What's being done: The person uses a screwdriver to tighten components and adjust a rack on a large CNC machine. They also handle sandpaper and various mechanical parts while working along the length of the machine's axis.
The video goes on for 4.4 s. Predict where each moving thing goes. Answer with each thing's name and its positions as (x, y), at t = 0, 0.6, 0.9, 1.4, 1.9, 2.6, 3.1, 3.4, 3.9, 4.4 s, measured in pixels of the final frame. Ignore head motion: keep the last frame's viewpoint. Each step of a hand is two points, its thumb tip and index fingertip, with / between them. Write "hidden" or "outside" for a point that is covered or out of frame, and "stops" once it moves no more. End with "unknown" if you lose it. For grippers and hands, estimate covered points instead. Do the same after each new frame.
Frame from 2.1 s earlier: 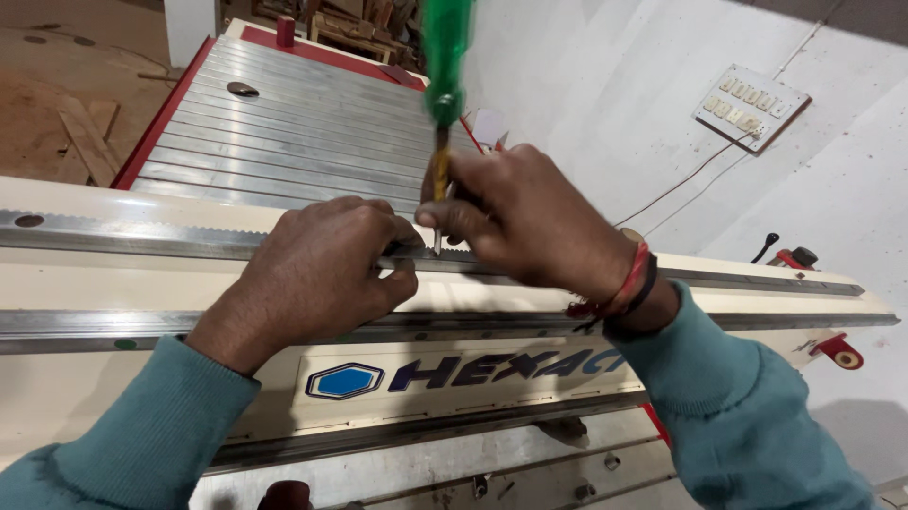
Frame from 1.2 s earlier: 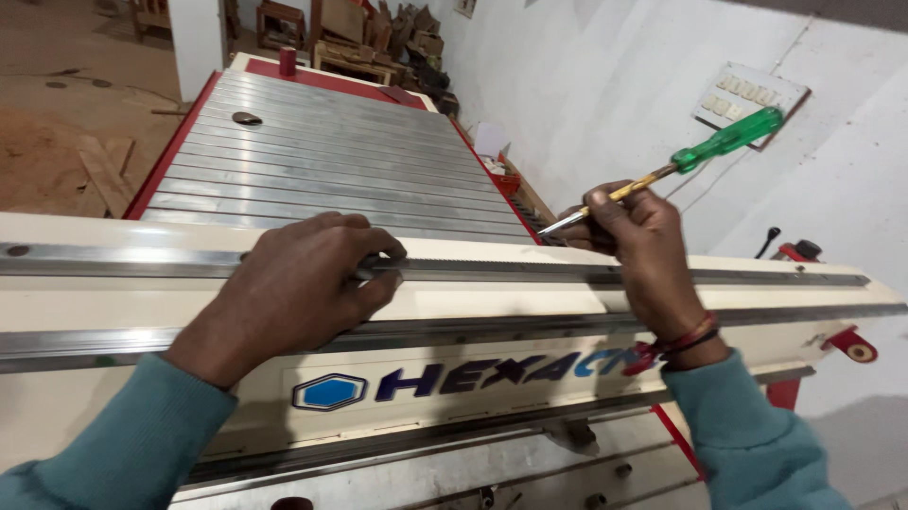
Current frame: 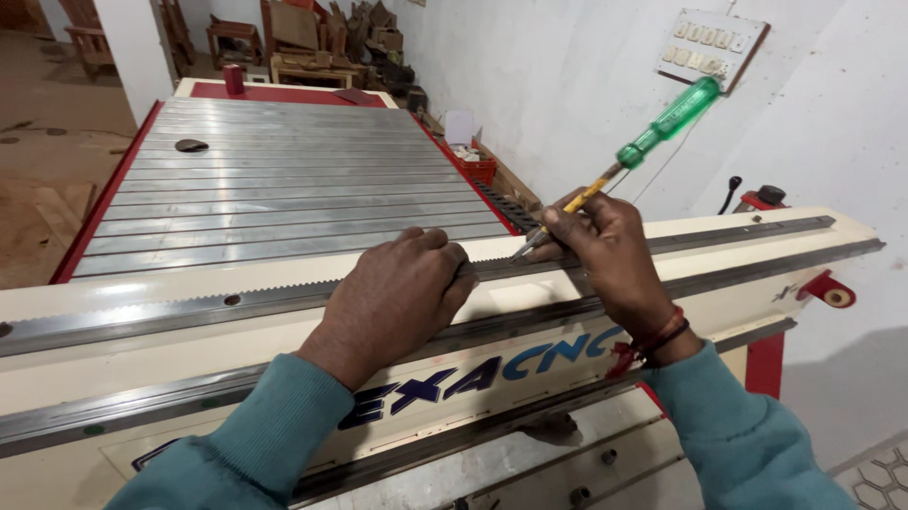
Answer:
green screwdriver handle: (672, 120) (526, 142) (742, 200) (652, 145) (524, 94) (701, 194) (686, 193) (677, 184) (673, 181) (698, 180)
yellow-sleeved screwdriver shaft: (573, 205) (519, 226) (595, 237) (570, 211) (520, 210) (611, 212) (595, 216) (586, 219) (585, 220) (604, 215)
left hand: (471, 281)/(447, 277) (470, 285)/(448, 276) (470, 287)/(446, 280) (470, 282)/(447, 283) (473, 281)/(451, 282) (469, 284)/(453, 273) (469, 283)/(488, 263) (506, 257)/(503, 232) (535, 247)/(507, 269) (525, 255)/(505, 267)
right hand: (548, 215)/(542, 223) (508, 242)/(518, 245) (555, 242)/(551, 238) (552, 212)/(547, 226) (507, 233)/(521, 228) (604, 205)/(587, 214) (597, 203)/(576, 214) (593, 208)/(562, 214) (589, 216)/(560, 217) (611, 205)/(587, 209)

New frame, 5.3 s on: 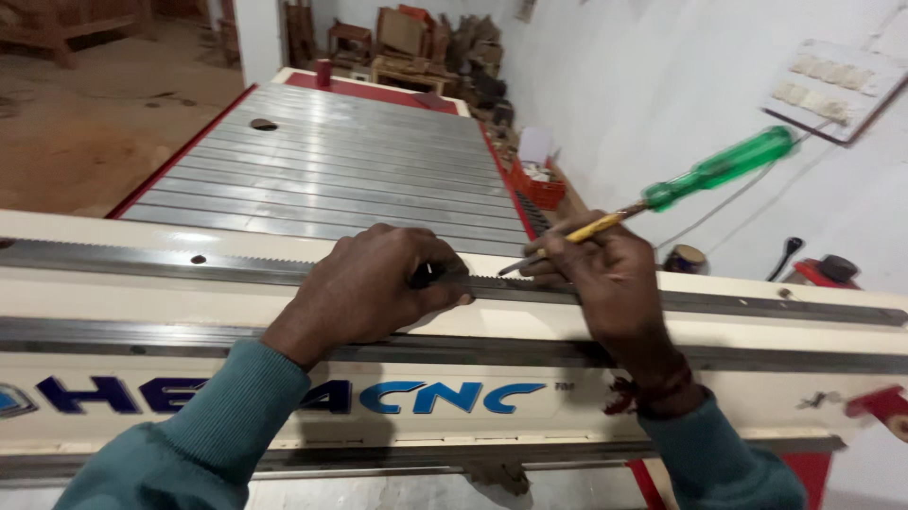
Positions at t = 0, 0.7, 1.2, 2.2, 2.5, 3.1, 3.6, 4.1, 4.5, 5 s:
green screwdriver handle: (724, 166) (763, 197) (751, 120) (393, 179) (397, 175) (405, 181) (404, 181) (410, 189) (408, 193) (401, 188)
yellow-sleeved screwdriver shaft: (582, 234) (591, 254) (609, 240) (582, 204) (620, 192) (586, 165) (547, 183) (539, 201) (527, 219) (521, 220)
left hand: (467, 302)/(453, 281) (470, 297)/(452, 290) (483, 276)/(465, 255) (378, 149)/(412, 185) (383, 149)/(411, 179) (391, 154)/(404, 167) (388, 155)/(405, 164) (400, 160)/(411, 173) (401, 161)/(410, 184) (400, 159)/(403, 165)
right hand: (558, 237)/(548, 234) (552, 259)/(553, 256) (560, 251)/(555, 255) (577, 207)/(566, 244) (708, 129)/(631, 143) (674, 142)/(621, 121) (600, 178)/(562, 161) (590, 202)/(556, 191) (561, 220)/(529, 203) (544, 232)/(550, 194)

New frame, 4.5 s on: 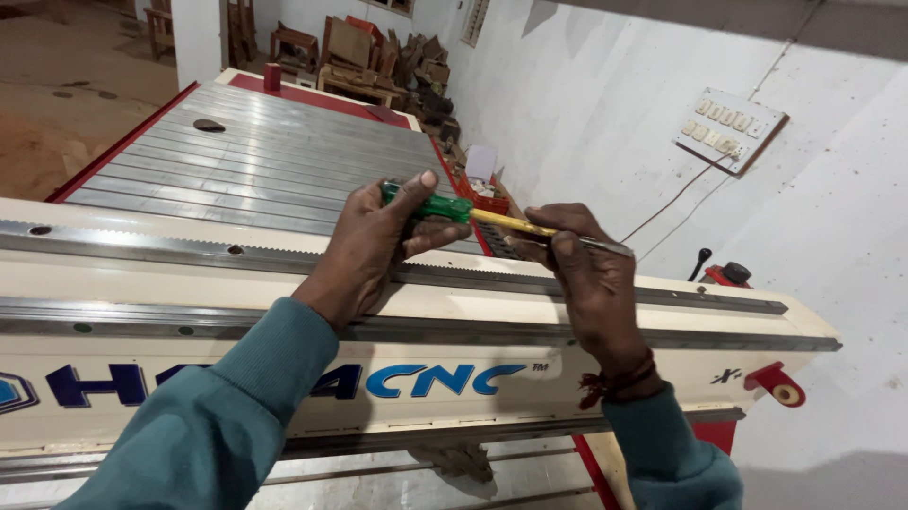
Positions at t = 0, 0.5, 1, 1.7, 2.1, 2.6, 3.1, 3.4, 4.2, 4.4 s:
green screwdriver handle: (427, 203) (424, 198) (645, 98) (614, 123) (640, 136) (654, 146) (654, 152) (602, 133) (460, 103) (525, 85)
yellow-sleeved screwdriver shaft: (533, 229) (528, 230) (577, 207) (550, 216) (559, 223) (561, 229) (565, 230) (547, 217) (487, 206) (516, 198)
left hand: (426, 174)/(426, 194) (429, 173)/(424, 178) (470, 236)/(472, 233) (466, 251)/(480, 252) (467, 253)/(483, 255) (469, 255)/(486, 253) (470, 256)/(488, 255) (470, 256)/(488, 255) (458, 253)/(485, 257) (469, 251)/(481, 254)
right hand: (564, 231)/(534, 216) (545, 241)/(549, 210) (573, 203)/(547, 196) (537, 219)/(525, 219) (529, 242)/(543, 232) (534, 244)/(542, 236) (543, 242)/(546, 226) (531, 232)/(532, 218) (489, 230)/(462, 213) (507, 220)/(497, 209)

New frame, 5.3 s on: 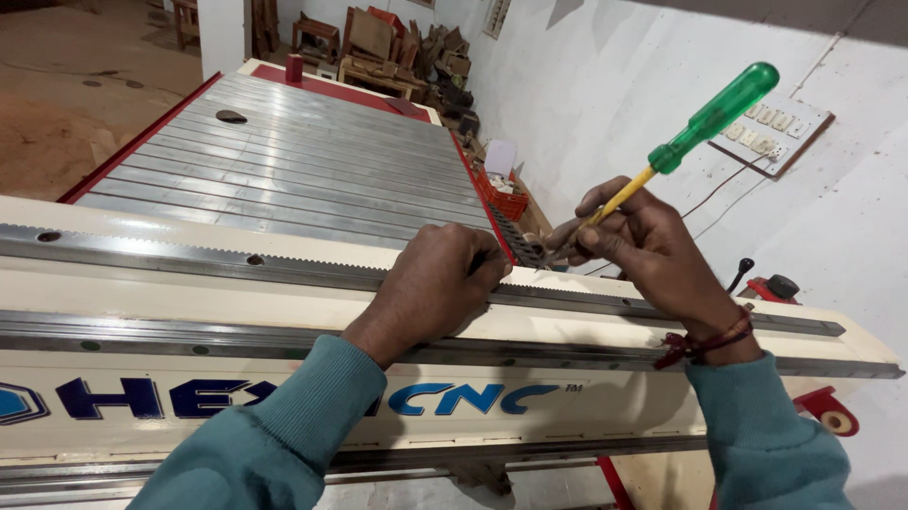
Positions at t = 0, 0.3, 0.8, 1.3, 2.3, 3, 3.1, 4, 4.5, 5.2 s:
green screwdriver handle: (717, 115) (688, 131) (677, 127) (645, 111) (668, 156) (778, 290) (785, 311) (795, 279) (747, 234) (687, 182)
yellow-sleeved screwdriver shaft: (602, 213) (589, 230) (582, 230) (569, 227) (593, 237) (631, 294) (632, 292) (634, 281) (613, 272) (592, 250)
left hand: (504, 262)/(491, 278) (501, 266)/(488, 285) (503, 265)/(488, 287) (502, 268)/(490, 284) (509, 269)/(496, 288) (511, 273)/(504, 282) (513, 276)/(511, 272) (509, 262)/(499, 273) (509, 263)/(496, 276) (513, 270)/(501, 283)
right hand: (586, 229)/(580, 213) (578, 249)/(570, 230) (571, 251)/(565, 235) (557, 252)/(551, 228) (574, 246)/(572, 254) (595, 287)/(597, 289) (597, 284)/(597, 284) (603, 278)/(602, 277) (580, 272)/(578, 277) (572, 256)/(570, 253)

